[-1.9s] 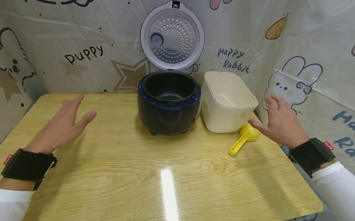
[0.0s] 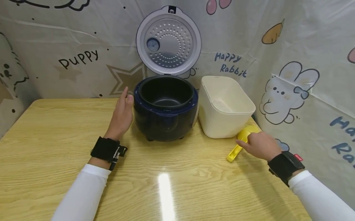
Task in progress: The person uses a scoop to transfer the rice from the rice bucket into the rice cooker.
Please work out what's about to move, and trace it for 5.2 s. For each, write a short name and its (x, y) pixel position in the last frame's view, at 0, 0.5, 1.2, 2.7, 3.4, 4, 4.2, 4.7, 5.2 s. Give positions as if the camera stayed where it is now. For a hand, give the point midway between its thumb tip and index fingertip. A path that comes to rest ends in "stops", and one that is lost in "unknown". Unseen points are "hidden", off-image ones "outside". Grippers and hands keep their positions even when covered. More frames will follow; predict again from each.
yellow plastic scoop: (245, 136) (245, 136) (241, 135) (256, 126) (264, 112) (263, 101) (257, 98) (245, 94) (238, 98)
left hand: (128, 92) (132, 89) (135, 90) stops
right hand: (239, 145) (236, 144) (231, 145) (243, 140) (252, 128) (256, 116) (255, 110) (245, 106) (241, 108)

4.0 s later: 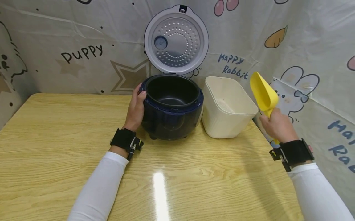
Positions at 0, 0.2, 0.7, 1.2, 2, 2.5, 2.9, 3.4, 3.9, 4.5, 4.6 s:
yellow plastic scoop: (268, 103) (263, 100) (251, 96) (244, 99) (236, 99) (237, 101) (236, 103) (233, 106) (231, 108) (228, 109) (227, 109)
right hand: (259, 118) (258, 111) (249, 107) (245, 109) (240, 107) (240, 107) (237, 107) (233, 109) (231, 111) (228, 113) (228, 113)

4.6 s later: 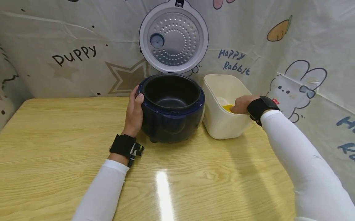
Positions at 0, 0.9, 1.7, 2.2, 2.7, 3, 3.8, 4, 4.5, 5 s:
yellow plastic scoop: (229, 108) (229, 105) (236, 96) (244, 94) (241, 90) (230, 86) (214, 88) (211, 85) (204, 76) (197, 74)
right hand: (231, 112) (227, 108) (238, 101) (246, 101) (244, 97) (234, 94) (221, 94) (218, 92) (212, 86) (205, 84)

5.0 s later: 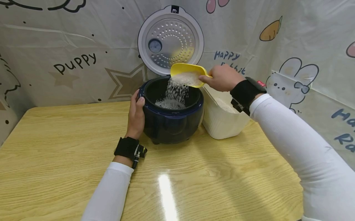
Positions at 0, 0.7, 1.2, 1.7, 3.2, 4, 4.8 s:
yellow plastic scoop: (195, 76) (193, 71) (215, 68) (227, 76) (228, 98) (229, 104) (228, 104)
right hand: (202, 85) (201, 82) (217, 78) (231, 86) (230, 103) (227, 109) (227, 109)

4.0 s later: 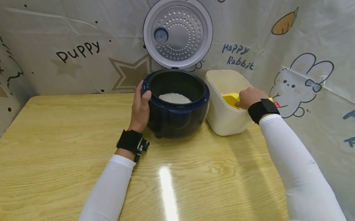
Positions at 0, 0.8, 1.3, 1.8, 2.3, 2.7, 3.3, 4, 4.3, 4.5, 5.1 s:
yellow plastic scoop: (235, 101) (235, 101) (234, 100) (234, 101) (233, 101) (232, 104) (231, 105) (231, 99) (233, 95) (237, 92) (246, 87)
right hand: (233, 105) (233, 106) (233, 105) (234, 105) (233, 105) (233, 107) (231, 109) (233, 102) (235, 99) (239, 97) (248, 92)

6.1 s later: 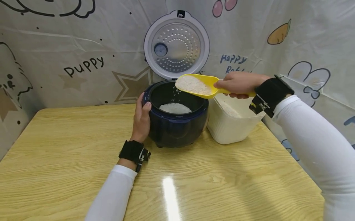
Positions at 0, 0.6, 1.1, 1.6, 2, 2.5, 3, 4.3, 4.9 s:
yellow plastic scoop: (206, 87) (198, 82) (194, 78) (210, 77) (230, 80) (232, 92) (223, 95) (224, 102) (229, 109)
right hand: (215, 93) (204, 90) (202, 86) (215, 85) (233, 87) (235, 96) (223, 99) (224, 105) (229, 111)

